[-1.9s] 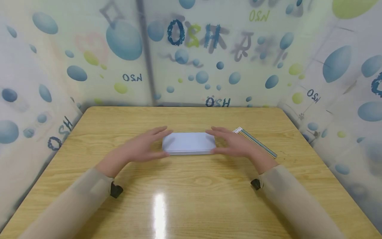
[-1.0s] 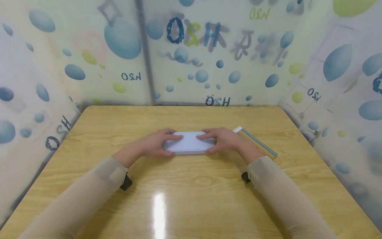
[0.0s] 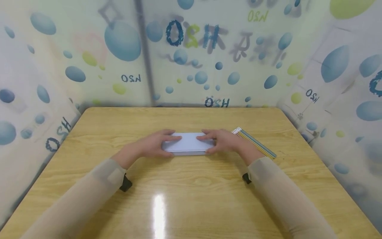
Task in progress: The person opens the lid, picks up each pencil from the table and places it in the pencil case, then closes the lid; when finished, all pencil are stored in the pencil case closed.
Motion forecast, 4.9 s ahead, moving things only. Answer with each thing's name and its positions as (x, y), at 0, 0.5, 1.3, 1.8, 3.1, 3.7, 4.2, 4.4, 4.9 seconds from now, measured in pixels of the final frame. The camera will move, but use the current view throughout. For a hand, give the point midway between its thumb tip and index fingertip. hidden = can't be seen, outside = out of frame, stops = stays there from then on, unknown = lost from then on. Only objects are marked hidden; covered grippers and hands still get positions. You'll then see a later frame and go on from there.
left hand: (174, 147) (166, 148) (165, 139) (165, 134) (164, 119) (163, 120) (162, 122) (162, 122) (161, 132)
right hand: (197, 146) (199, 145) (211, 149) (206, 148) stops

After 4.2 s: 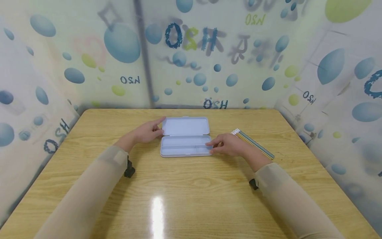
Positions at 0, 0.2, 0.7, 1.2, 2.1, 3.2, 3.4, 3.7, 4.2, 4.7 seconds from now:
left hand: (161, 124) (161, 123) (160, 133) (162, 144) stops
right hand: (206, 149) (205, 149) (205, 149) (205, 149) (205, 150) (216, 144) (229, 139) (247, 137) (254, 140) (253, 140)

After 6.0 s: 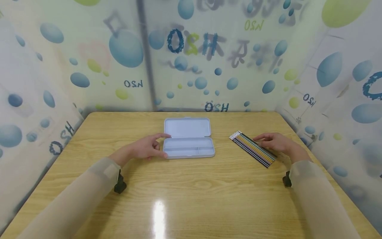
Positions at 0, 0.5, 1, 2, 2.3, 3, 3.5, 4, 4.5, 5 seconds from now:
dark green pencil: (258, 144) (258, 144) (259, 143) (257, 133) (243, 132) (217, 137) (199, 138) (188, 142) (189, 145) (188, 147)
right hand: (253, 142) (253, 142) (253, 142) (252, 132) (239, 133) (215, 137) (197, 139) (188, 142) (185, 145) (185, 145)

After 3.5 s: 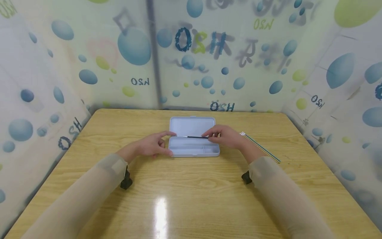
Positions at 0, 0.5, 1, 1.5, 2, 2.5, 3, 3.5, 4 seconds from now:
dark green pencil: (204, 137) (193, 141) (194, 144) stops
right hand: (203, 138) (194, 141) (191, 144) (190, 143) (197, 143) (212, 141) (229, 140) (248, 137) (257, 141)

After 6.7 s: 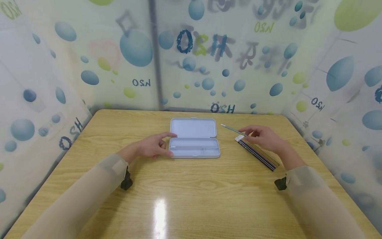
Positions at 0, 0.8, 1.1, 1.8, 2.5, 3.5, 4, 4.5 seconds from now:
green pencil: (244, 134) (219, 135) (210, 136) (195, 143) (193, 146) stops
right hand: (238, 135) (216, 135) (209, 137) (195, 142) (193, 145) (229, 139) (247, 140) (255, 144)

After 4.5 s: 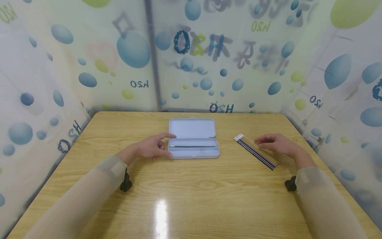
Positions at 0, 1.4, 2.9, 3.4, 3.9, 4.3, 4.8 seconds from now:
yellow pencil: (260, 149) (262, 146) (257, 133) (241, 133) (224, 133) (213, 136) (201, 138)
right hand: (254, 143) (254, 142) (250, 130) (235, 133) (220, 134) (211, 137) (202, 139)

